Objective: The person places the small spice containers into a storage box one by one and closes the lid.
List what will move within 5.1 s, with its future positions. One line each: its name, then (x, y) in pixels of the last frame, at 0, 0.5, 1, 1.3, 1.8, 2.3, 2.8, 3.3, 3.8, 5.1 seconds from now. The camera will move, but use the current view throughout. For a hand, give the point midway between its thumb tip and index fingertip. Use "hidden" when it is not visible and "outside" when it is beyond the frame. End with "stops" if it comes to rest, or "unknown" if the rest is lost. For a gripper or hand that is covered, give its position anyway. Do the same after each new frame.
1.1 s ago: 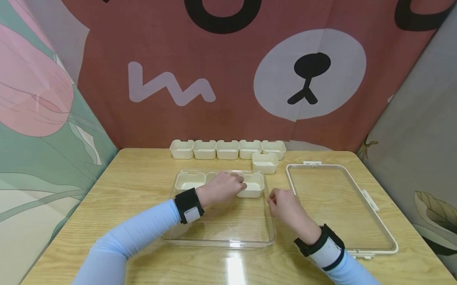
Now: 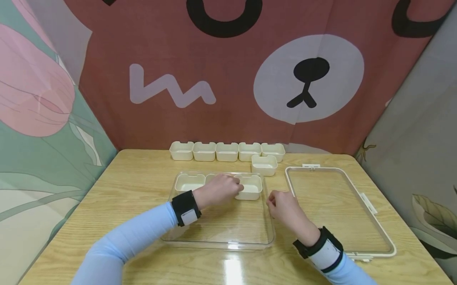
left hand: (239, 191) (239, 192) (238, 192) (239, 187) (248, 170) (257, 161) (257, 159) (257, 161) (257, 164) (256, 166)

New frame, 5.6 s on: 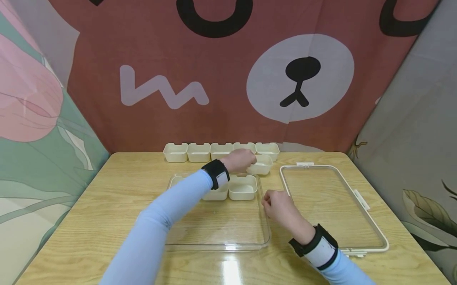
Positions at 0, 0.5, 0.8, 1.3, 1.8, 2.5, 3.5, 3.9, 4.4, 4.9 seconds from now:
small cream spice container: (261, 165) (257, 159) (252, 158) (245, 159) (239, 160) (226, 167) (213, 185) (208, 189) (199, 197) (191, 202)
left hand: (251, 165) (246, 160) (242, 159) (232, 161) (224, 165) (212, 172) (198, 188) (192, 195) (185, 204) (176, 208)

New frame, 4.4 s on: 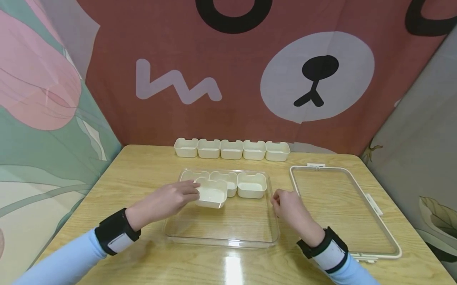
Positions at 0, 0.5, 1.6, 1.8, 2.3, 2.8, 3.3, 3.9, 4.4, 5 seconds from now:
small cream spice container: (211, 193) (202, 197) (195, 200) (194, 201) stops
left hand: (196, 199) (187, 203) (181, 206) (180, 206) (179, 208) stops

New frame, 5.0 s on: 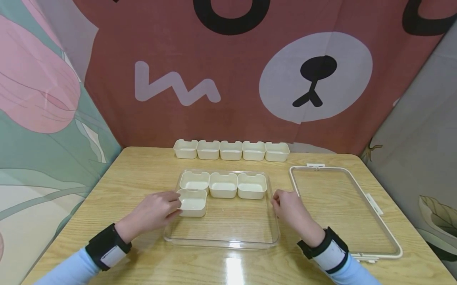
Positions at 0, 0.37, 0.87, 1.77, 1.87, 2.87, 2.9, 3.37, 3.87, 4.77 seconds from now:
left hand: (181, 212) (182, 212) (183, 195) (178, 162) (178, 160) (182, 149) stops

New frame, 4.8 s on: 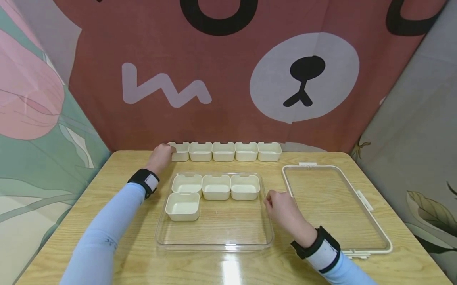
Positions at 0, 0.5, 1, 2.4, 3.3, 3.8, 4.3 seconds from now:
small cream spice container: (179, 151) (178, 149) (174, 147) (177, 152) (187, 160) (194, 166) (204, 175)
left hand: (173, 154) (172, 151) (169, 149) (172, 156) (180, 170) (188, 176) (194, 184)

